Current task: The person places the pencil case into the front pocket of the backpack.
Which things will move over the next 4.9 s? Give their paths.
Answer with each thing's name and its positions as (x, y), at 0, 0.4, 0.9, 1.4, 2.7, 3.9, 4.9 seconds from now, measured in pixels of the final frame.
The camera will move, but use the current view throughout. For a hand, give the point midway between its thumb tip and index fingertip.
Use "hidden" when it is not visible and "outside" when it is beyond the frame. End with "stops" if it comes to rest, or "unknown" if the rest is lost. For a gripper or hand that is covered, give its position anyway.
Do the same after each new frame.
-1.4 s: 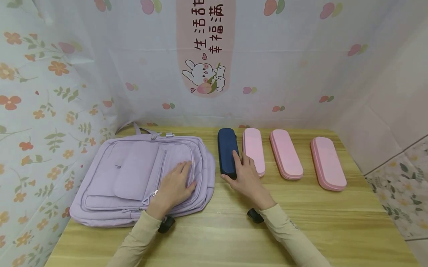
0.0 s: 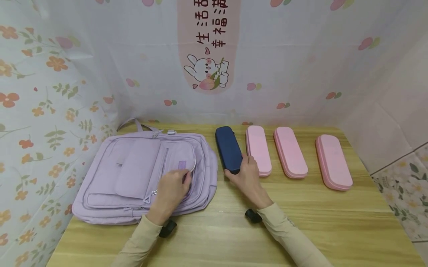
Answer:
navy blue pencil case: (229, 149) (230, 147) (230, 144) (224, 146) (191, 169) (177, 174) (168, 177)
left hand: (191, 175) (186, 169) (173, 163) (156, 159) (140, 158) stops
right hand: (237, 163) (239, 161) (238, 159) (233, 161) (211, 177) (196, 172) (181, 177)

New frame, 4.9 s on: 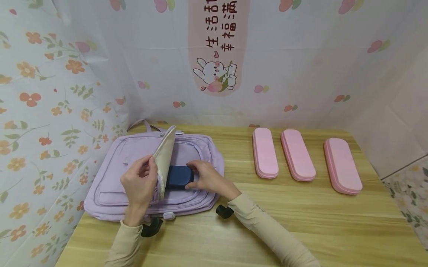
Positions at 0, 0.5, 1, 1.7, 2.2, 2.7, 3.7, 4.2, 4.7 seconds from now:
left hand: (153, 157) (152, 159) (153, 160) (155, 161) (156, 163) (157, 164) stops
right hand: (188, 177) (189, 176) (204, 163) (223, 153) (238, 152) (254, 153) (270, 163) stops

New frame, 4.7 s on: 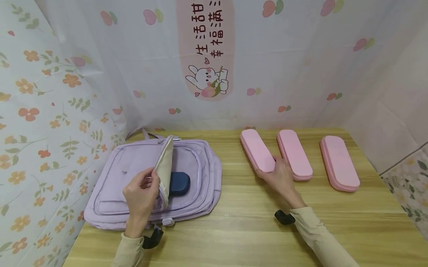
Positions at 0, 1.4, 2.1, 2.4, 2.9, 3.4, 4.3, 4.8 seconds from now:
pink pencil case: (258, 152) (230, 150) (210, 159) (202, 162) (199, 166) (194, 161) (189, 158) (185, 160)
right hand: (268, 164) (243, 162) (227, 169) (221, 172) (218, 171) (215, 160) (208, 156) (199, 159)

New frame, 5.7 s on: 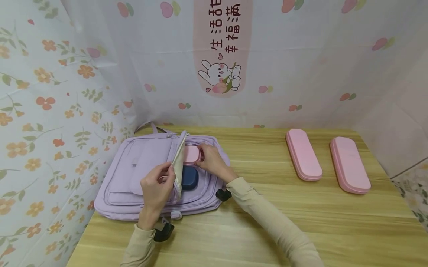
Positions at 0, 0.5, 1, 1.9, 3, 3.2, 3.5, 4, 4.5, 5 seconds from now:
pink pencil case: (191, 154) (196, 155) (204, 157) stops
pink pencil case: (304, 154) (304, 154) (304, 154) (304, 154) (304, 154) (304, 153) (305, 153) (305, 153) (303, 150) (292, 148)
left hand: (173, 166) (176, 166) (179, 168) (187, 169) (187, 169) (187, 169) stops
right hand: (198, 156) (204, 152) (220, 150) (256, 147) (306, 159) (309, 162) (310, 166) (313, 167) (313, 164) (302, 163)

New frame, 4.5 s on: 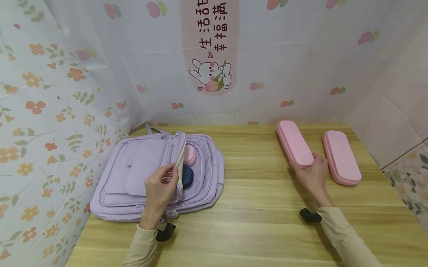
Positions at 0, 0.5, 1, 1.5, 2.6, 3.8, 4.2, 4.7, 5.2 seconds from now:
pink pencil case: (295, 145) (284, 144) (263, 143) (242, 146) (212, 167) (197, 167) (191, 169) (186, 168) (185, 168)
right hand: (305, 159) (295, 158) (276, 156) (258, 159) (237, 172) (222, 168) (214, 170) (201, 169) (194, 170)

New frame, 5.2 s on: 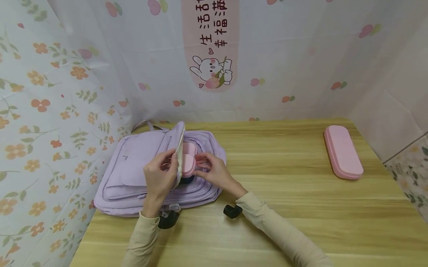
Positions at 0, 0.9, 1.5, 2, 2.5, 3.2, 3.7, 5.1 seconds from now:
pink pencil case: (343, 152) (343, 152) (343, 152) (343, 152) (343, 152) (342, 150) (342, 150) (311, 144)
left hand: (177, 152) (181, 159) stops
right hand: (196, 166) (232, 156) (262, 146) (299, 143) (330, 147) (349, 159) (349, 166) (323, 159)

